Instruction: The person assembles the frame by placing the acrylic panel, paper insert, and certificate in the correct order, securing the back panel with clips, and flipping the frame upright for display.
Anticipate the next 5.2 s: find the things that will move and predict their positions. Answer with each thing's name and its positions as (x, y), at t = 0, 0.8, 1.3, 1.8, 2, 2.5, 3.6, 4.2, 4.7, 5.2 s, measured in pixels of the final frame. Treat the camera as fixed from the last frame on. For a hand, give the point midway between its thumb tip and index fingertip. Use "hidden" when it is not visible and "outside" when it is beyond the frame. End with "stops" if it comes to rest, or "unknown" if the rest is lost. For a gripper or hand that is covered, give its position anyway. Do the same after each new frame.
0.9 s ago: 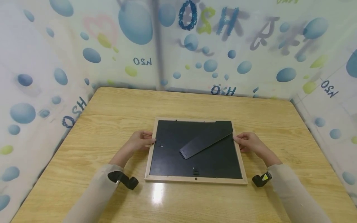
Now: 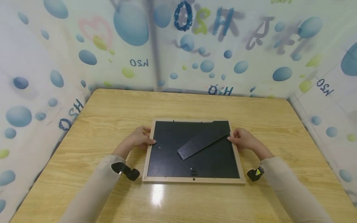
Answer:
left hand: (150, 136) (149, 135) (161, 132) (184, 141) (189, 143) (190, 145) (183, 146) (184, 146) (183, 147) (179, 149)
right hand: (228, 139) (228, 137) (229, 130) (226, 129) (226, 129) (228, 123) (219, 117) (223, 119) (227, 121) (231, 126)

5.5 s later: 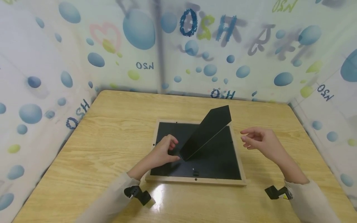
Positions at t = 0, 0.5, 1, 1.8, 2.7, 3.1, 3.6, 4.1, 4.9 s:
wooden picture frame with black stand: (196, 151) (196, 151) (196, 151) (197, 151) (196, 149) (197, 147) (199, 142) (200, 137) (204, 132)
left hand: (175, 151) (156, 157) (148, 170) (147, 175) (147, 173) (145, 167) (147, 158) (145, 150) (146, 138)
right hand: (239, 137) (245, 156) (246, 171) (239, 179) (241, 177) (244, 173) (250, 164) (254, 156) (258, 147)

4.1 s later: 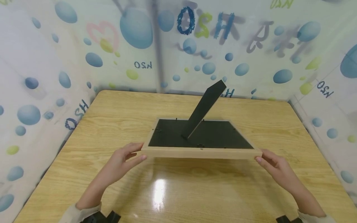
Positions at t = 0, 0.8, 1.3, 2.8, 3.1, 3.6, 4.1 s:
wooden picture frame with black stand: (199, 136) (202, 131) (204, 124) (201, 114) (201, 116) (199, 119) (199, 123)
left hand: (143, 150) (144, 138) (142, 129) (145, 109) stops
right hand: (252, 154) (257, 145) (257, 138) (253, 113) (252, 112) (250, 112) (251, 115)

